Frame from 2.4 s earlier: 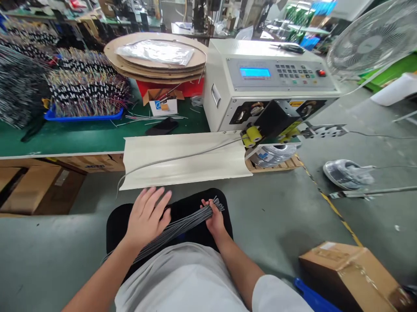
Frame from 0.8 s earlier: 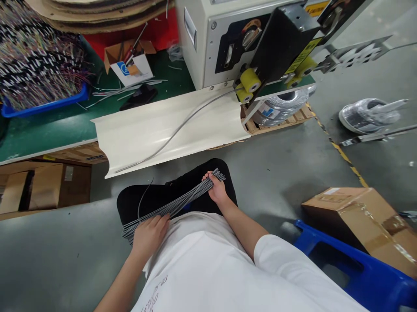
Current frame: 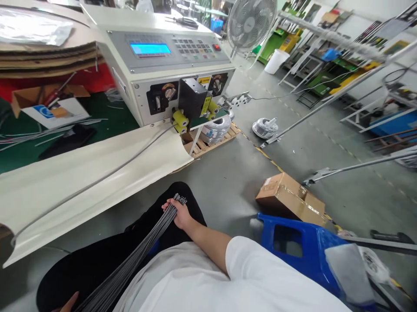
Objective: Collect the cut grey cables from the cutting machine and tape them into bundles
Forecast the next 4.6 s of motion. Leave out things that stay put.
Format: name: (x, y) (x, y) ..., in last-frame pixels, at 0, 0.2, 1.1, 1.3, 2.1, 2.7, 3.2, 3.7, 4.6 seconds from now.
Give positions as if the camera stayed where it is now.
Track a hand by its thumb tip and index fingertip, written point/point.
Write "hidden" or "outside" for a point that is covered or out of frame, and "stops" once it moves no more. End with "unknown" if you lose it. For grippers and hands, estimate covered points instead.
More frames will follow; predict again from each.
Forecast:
bundle of grey cables: (138, 256) (142, 247) (143, 245) (133, 253) (133, 253) (127, 266) (151, 237) (153, 239) (134, 256)
grey cable: (94, 183) (94, 183) (104, 274) (106, 290) (94, 303) hidden hidden hidden hidden
grey cable: hidden hidden hidden hidden (90, 183) (90, 183) (90, 183) (90, 183) (109, 288)

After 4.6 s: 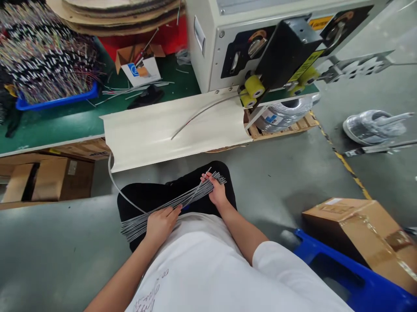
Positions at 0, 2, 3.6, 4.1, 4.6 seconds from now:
bundle of grey cables: (175, 205) (173, 207) (185, 198) (192, 194) (183, 200)
grey cable: (203, 110) (148, 171) hidden hidden hidden
left hand: (176, 213)/(181, 206) (141, 183)/(142, 179) unknown

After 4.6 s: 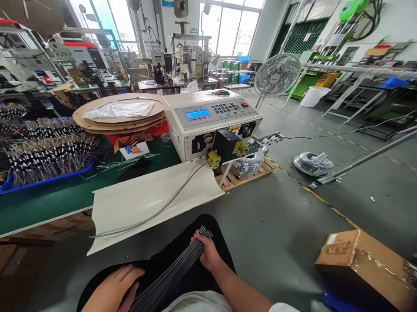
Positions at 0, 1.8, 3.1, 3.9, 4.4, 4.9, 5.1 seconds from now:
bundle of grey cables: (171, 276) (152, 295) (158, 288) (156, 287) (150, 295) (160, 283) (165, 283)
grey cable: hidden (145, 222) (143, 281) outside hidden hidden hidden

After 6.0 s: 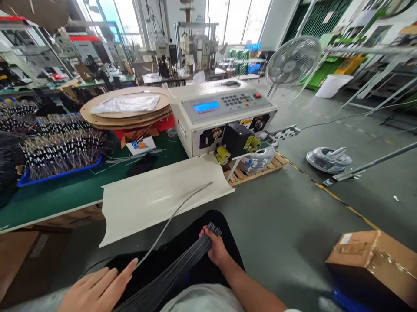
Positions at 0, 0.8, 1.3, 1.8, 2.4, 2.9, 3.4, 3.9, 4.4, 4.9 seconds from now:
bundle of grey cables: (173, 273) (163, 281) (162, 283) (180, 267) (182, 265) (167, 279) (164, 282) stops
grey cable: (140, 263) outside hidden hidden hidden hidden hidden hidden hidden hidden
grey cable: hidden (159, 200) (159, 200) (159, 200) (160, 210) (140, 278) outside outside outside hidden
left hand: (120, 279)/(136, 261) outside unknown

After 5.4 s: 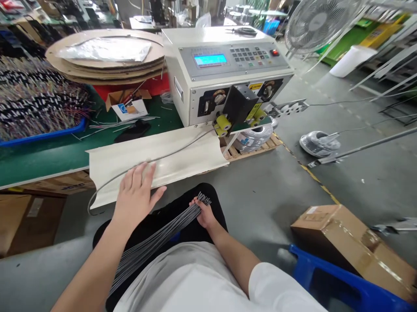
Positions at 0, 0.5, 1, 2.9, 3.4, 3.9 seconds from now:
grey cable: (147, 162) (144, 209) (146, 250) hidden hidden hidden
left hand: (161, 191)/(155, 171) (141, 213)/(140, 208) (151, 257)/(157, 242) unknown

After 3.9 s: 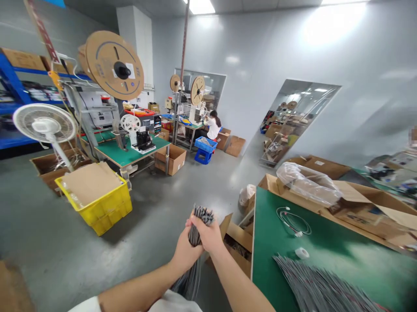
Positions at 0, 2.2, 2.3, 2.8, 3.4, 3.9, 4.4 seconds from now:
bundle of grey cables: (197, 232) (148, 227) (151, 223) (143, 214) (151, 217) (179, 176) (169, 193)
left hand: (205, 243)/(203, 225) (148, 221)/(153, 215) (133, 224)/(137, 213) (129, 234)/(126, 230) (119, 230)/(121, 229) (123, 212)/(134, 208) (128, 211)/(135, 206)
right hand: (193, 215)/(192, 219) (155, 211)/(155, 209) (153, 213)/(155, 210) (131, 219)/(127, 215) (164, 199)/(167, 200) (169, 179)/(171, 179) (164, 193)/(167, 195)

